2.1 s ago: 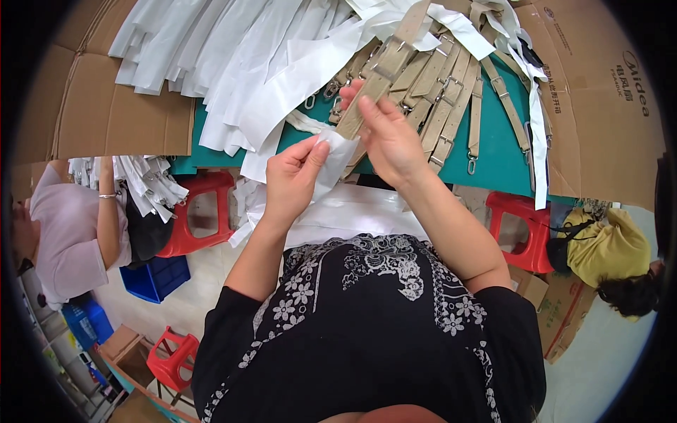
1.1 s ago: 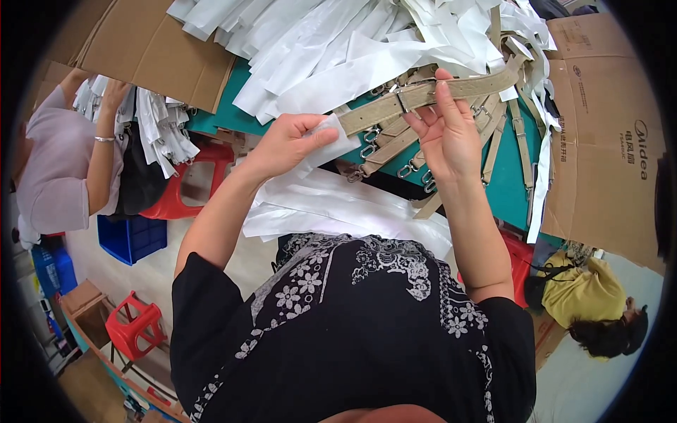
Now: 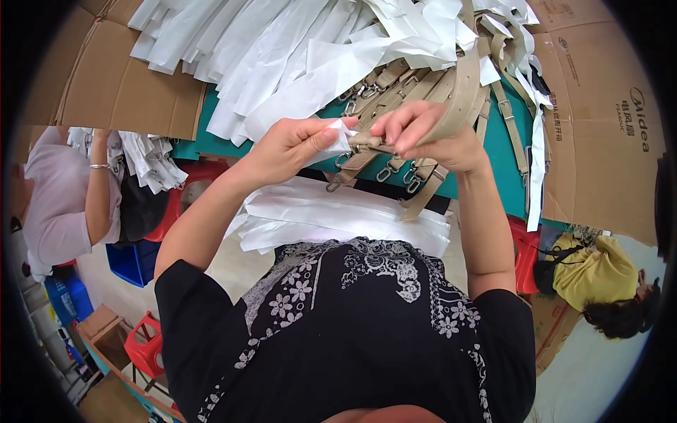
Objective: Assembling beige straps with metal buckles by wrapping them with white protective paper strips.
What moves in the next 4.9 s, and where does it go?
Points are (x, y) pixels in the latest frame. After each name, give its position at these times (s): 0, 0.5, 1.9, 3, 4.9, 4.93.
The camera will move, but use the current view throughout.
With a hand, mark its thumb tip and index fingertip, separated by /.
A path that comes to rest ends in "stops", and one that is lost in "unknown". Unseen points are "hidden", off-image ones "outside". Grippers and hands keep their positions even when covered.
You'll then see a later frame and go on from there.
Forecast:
beige strap with metal buckles: (457, 111) (479, 129) (393, 82) (404, 103) (345, 183) (351, 182)
white paper sleeve: (326, 146) (322, 161) (321, 166) (302, 171) (313, 194) (313, 193)
left hand: (336, 133)/(352, 130) (337, 131)/(353, 142) (325, 148)/(326, 130) (311, 144)/(310, 141) (308, 174)/(303, 173) (309, 172)/(304, 171)
right hand: (405, 160)/(403, 152) (403, 183)/(399, 183) (350, 132)/(351, 130) (334, 149)/(329, 146) (339, 177)/(346, 167) (336, 176)/(342, 171)

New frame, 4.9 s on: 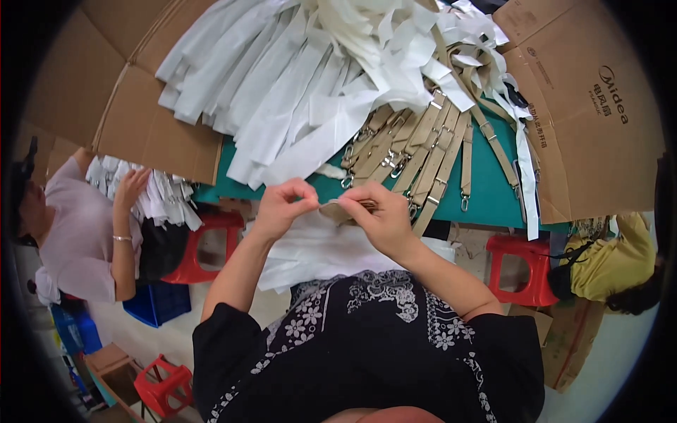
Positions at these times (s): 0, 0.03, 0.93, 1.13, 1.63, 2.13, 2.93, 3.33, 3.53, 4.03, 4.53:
white paper sleeve: (323, 224) (323, 224) (401, 261) (393, 270) (369, 261) (369, 261) (369, 261) (369, 261) (369, 261) (369, 261) hidden
beige strap with metal buckles: (446, 167) (446, 167) (446, 167) (446, 167) (446, 167) (446, 167) (446, 167) (446, 167) (446, 167) (441, 175) (459, 191)
white paper sleeve: (323, 143) (323, 143) (323, 143) (323, 143) (323, 143) (352, 180) (160, 305) (318, 226) (312, 191) (307, 195) (351, 246)
left hand: (317, 204)/(313, 204) (318, 202)/(314, 202) (301, 271)/(294, 261) (311, 278)/(305, 273) (345, 180)/(340, 174) (347, 183)/(341, 189) (86, 252)/(83, 248) (323, 194)/(324, 184) (314, 174)/(317, 168) (315, 178)/(314, 174) (371, 229)/(371, 226)
right hand: (344, 203)/(349, 195) (341, 203)/(346, 198) (519, 259)/(519, 249) (501, 271)/(499, 269) (447, 224)/(452, 233) (355, 218)/(356, 209) (452, 173)/(457, 177) (457, 180)/(466, 177) (457, 185)/(461, 188) (417, 230)/(423, 235) (466, 198)/(449, 177)

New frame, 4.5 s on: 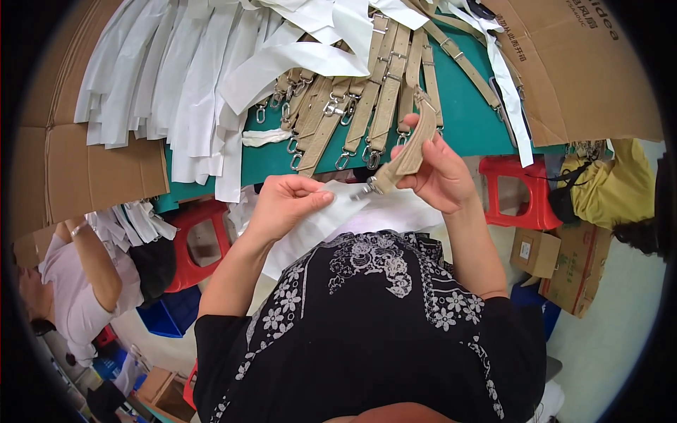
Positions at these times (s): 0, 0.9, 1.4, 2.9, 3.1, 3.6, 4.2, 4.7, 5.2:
beige strap with metal buckles: (421, 132) (419, 118) (398, 108) (375, 100) (360, 108) (371, 104) (355, 106) (352, 118) (356, 108)
white paper sleeve: (317, 217) (319, 204) (330, 197) (293, 186) (294, 190) (291, 198) (285, 185) (283, 185) (278, 183)
left hand: (328, 198)/(328, 194) (325, 184)/(318, 182) (326, 177)/(331, 167) (284, 168)/(290, 169) (282, 171)/(288, 172) (277, 175)/(280, 178) (270, 167)/(276, 168) (266, 167)/(273, 167) (261, 166)/(266, 164)
right hand: (432, 140)/(406, 117) (422, 119)/(406, 100) (375, 129)/(369, 117) (345, 110)/(338, 110) (289, 170)/(279, 160) (285, 178)/(281, 173) (325, 102)/(311, 107) (395, 68)/(364, 68) (358, 76)/(345, 68)

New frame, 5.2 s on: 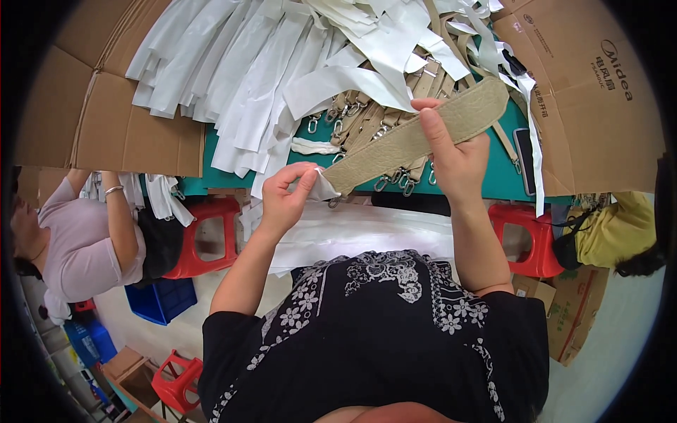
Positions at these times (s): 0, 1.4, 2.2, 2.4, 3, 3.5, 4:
beige strap with metal buckles: (415, 137) (354, 172) hidden hidden hidden hidden hidden
white paper sleeve: (320, 190) (324, 204) (382, 247) (371, 250) (378, 229) hidden hidden
white paper sleeve: (338, 81) (338, 81) (338, 81) (338, 81) (377, 73) (307, 138) (276, 219)
left hand: (310, 172)/(313, 171) (323, 175)/(327, 172) (304, 261)/(294, 252) (305, 261)/(294, 243) (379, 41)/(350, 58) (402, 69)/(393, 67) (318, 164)/(308, 162)
right hand: (430, 112)/(417, 103) (341, 184)/(338, 165) (507, 244)/(503, 242) (476, 254)/(479, 260) (391, 107)/(404, 97) (239, 253)/(225, 245) (268, 310)/(268, 299)

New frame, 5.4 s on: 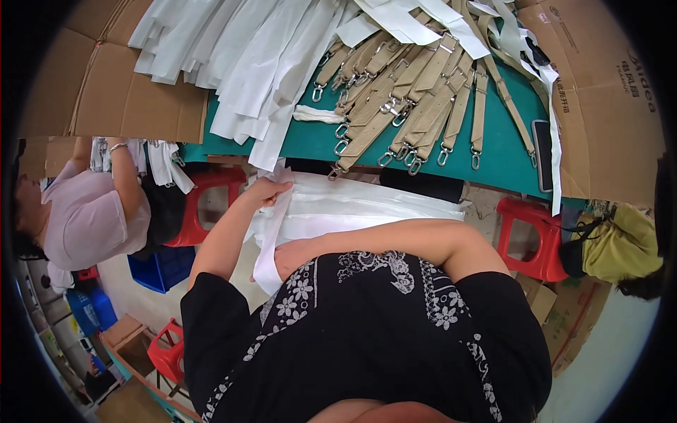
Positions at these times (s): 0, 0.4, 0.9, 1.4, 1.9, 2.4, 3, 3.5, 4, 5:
beige strap with metal buckles: hidden (435, 110) (435, 110) (457, 134) (456, 111) (444, 105) (405, 105) (392, 77) (386, 74) (415, 92)
white paper sleeve: (270, 241) (268, 235) (313, 197) (363, 178) (365, 174) (371, 168) (327, 178) (312, 178) (319, 181) (339, 161)
left hand: (290, 187)/(281, 193) (278, 185)/(271, 183) (339, 176)/(339, 177) (370, 170)/(371, 169) (364, 173)/(364, 165) (368, 162)/(368, 158) (339, 148)/(346, 149) (329, 135)/(342, 132) (333, 136)/(344, 133) (334, 145)/(342, 148)
right hand: (283, 288)/(251, 283) (301, 265)/(299, 258) (456, 104)/(468, 120) (469, 104)/(455, 105) (461, 104)/(453, 86) (428, 112)/(430, 97) (431, 93)/(420, 101) (354, 107)/(356, 107) (352, 112)/(352, 111) (386, 77)/(370, 72)

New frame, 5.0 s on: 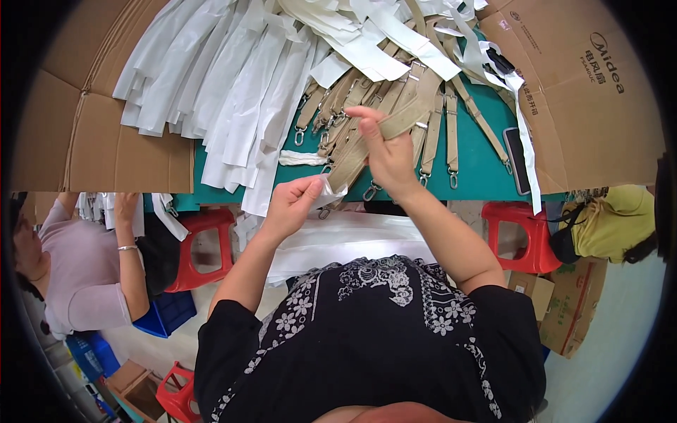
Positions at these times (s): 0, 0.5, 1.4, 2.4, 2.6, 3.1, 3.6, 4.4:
beige strap with metal buckles: (391, 127) (341, 116) (380, 141) (385, 140) (391, 170) (359, 182) (347, 187) hidden
white paper sleeve: (326, 197) (259, 178) (317, 195) (312, 197) (312, 204) (327, 198) (327, 203) (373, 250)
left hand: (322, 185)/(329, 187) (254, 136)/(253, 147) (311, 177)/(313, 187) (302, 180)/(310, 182) (312, 179)/(319, 182) (322, 184)/(327, 187) (324, 184)/(330, 174) (316, 266)/(300, 254)
right hand: (366, 120)/(349, 115) (353, 86)/(324, 92) (404, 123)/(380, 114) (368, 136)/(356, 124) (326, 189)/(318, 169) (345, 176)/(329, 160) (344, 182)/(344, 186) (483, 240)/(482, 239)

